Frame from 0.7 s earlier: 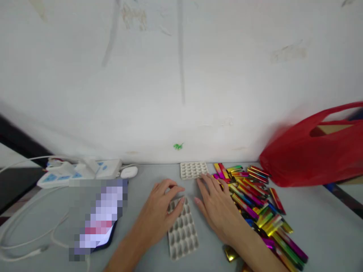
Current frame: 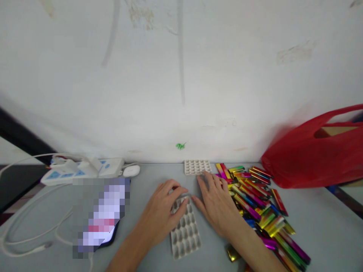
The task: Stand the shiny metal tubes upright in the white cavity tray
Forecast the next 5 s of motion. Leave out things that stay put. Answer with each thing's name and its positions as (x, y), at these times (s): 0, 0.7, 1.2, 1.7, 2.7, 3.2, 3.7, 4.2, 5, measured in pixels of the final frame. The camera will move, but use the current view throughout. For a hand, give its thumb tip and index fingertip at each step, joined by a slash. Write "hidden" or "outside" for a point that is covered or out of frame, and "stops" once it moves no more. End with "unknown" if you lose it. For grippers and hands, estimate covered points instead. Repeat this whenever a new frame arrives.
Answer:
white cavity tray: (184, 228) (191, 234) (200, 230) stops
red and gold metal tube: hidden hidden hidden hidden hidden hidden (258, 171) (282, 174) (280, 185)
left hand: (185, 199)/(190, 194) (186, 207)/(186, 203) (185, 215)/(182, 218) (185, 215)/(183, 220) (187, 215)/(183, 220) (186, 215)/(183, 219) (187, 215)/(182, 219) (187, 215)/(183, 219) (193, 224)/(186, 219)
right hand: (193, 195)/(198, 178) (214, 183)/(209, 179) (231, 172)/(229, 169) (221, 183)/(216, 173) (261, 173)/(255, 169) (264, 170)/(257, 166) (259, 170)/(258, 170) (272, 172)/(271, 176) (263, 191)/(268, 194)

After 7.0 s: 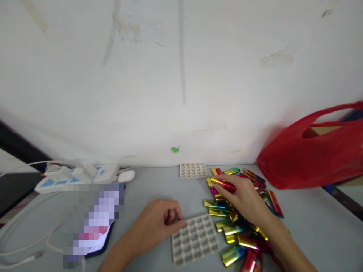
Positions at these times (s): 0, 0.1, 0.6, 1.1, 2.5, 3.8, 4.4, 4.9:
red and gold metal tube: (223, 184) (221, 185) (221, 184) (223, 185) (224, 187) (218, 194) (220, 192) (220, 191)
left hand: (185, 224)/(180, 226) (185, 224)/(181, 224) (189, 230)/(194, 225) (192, 231)/(196, 226) (194, 228)/(198, 224) (193, 228)/(197, 225) (177, 248)/(194, 212) (179, 248)/(191, 213)
right hand: (215, 184)/(212, 181) (213, 186)/(209, 183) (209, 184)/(213, 190) (212, 181)/(218, 192) (213, 180)/(218, 194) (214, 179)/(220, 205) (216, 177)/(220, 201) (216, 176)/(221, 200)

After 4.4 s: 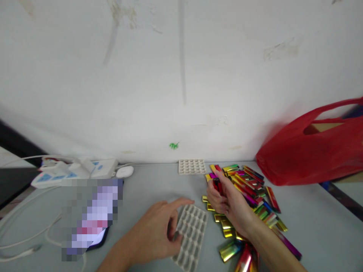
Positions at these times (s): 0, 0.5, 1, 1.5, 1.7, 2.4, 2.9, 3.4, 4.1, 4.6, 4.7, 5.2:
red and gold metal tube: (218, 187) (219, 187) (218, 187) (216, 191) (212, 195) (211, 196) (210, 196) (209, 194) (190, 207) (183, 208) stops
left hand: (174, 242)/(193, 207) (177, 242)/(189, 208) (185, 233)/(188, 213) (182, 232)/(190, 215) (182, 231)/(190, 215) (185, 233)/(190, 217) (186, 233)/(189, 216) (188, 237)/(189, 218) (191, 230)/(186, 215) (191, 229)/(184, 218) (191, 229)/(184, 217) (190, 226)/(182, 216)
right hand: (214, 172)/(218, 197) (215, 172)/(219, 196) (214, 171)/(218, 196) (212, 177)/(219, 201) (207, 181)/(215, 205) (205, 183)/(213, 208) (205, 183)/(212, 207) (206, 179)/(205, 202) (189, 198)/(186, 201) (183, 211)/(179, 207) (185, 208)/(181, 203) (207, 197)/(209, 199)

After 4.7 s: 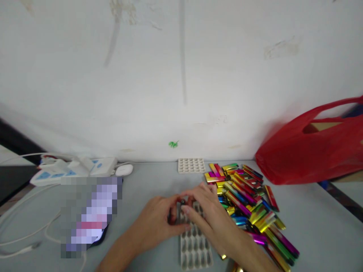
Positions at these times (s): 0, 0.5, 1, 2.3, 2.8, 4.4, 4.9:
blue and gold metal tube: hidden (210, 198) (209, 198) (208, 189) (207, 192) (209, 183) (214, 179)
right hand: (185, 206)/(181, 201) (206, 195)/(209, 198) (206, 198)/(205, 198) (209, 188)/(208, 187) (204, 191)/(202, 192) (202, 182)/(200, 182) (207, 178)/(209, 182)

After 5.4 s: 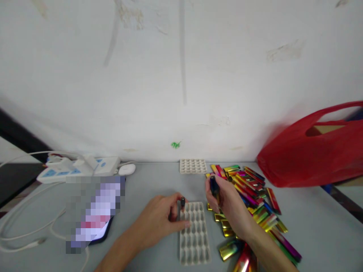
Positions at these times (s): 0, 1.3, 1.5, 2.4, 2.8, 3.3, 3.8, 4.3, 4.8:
blue and gold metal tube: (214, 188) (212, 193) (213, 194) (213, 194) (209, 198) (210, 197) (210, 198) (209, 196) (202, 194)
left hand: (190, 225)/(183, 213) (190, 208)/(187, 205) (190, 207)/(187, 205) (190, 216)/(188, 201) (191, 221)/(187, 205) (191, 223)/(187, 206) (189, 225)/(186, 210) (190, 225)/(186, 210) (190, 222)/(185, 210)
right hand: (215, 174)/(209, 196) (215, 174)/(208, 205) (215, 174)/(208, 204) (207, 180)/(211, 205) (204, 187)/(208, 209) (204, 182)/(209, 207) (205, 189)/(210, 208) (204, 182)/(206, 206) (201, 183)/(194, 186)

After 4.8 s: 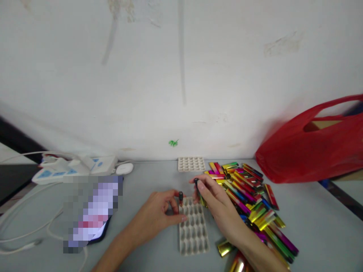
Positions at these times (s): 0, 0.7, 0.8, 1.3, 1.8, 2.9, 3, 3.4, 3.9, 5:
blue and gold metal tube: (200, 192) (187, 198) stops
red and gold metal tube: hidden hidden hidden hidden hidden (211, 179) (211, 179) (211, 177) (208, 171) (209, 178)
left hand: (188, 220)/(183, 208) (187, 218)/(180, 213) (188, 217)/(180, 213) (188, 207)/(178, 211) stops
right hand: (198, 181)/(192, 184) (185, 199)/(182, 193) (184, 201)/(181, 195) (197, 190)/(192, 183) (216, 180)/(210, 174) (213, 183)/(206, 178) (211, 182)/(205, 178) (207, 174)/(209, 176) (211, 171)/(207, 167) (209, 177)/(214, 185)

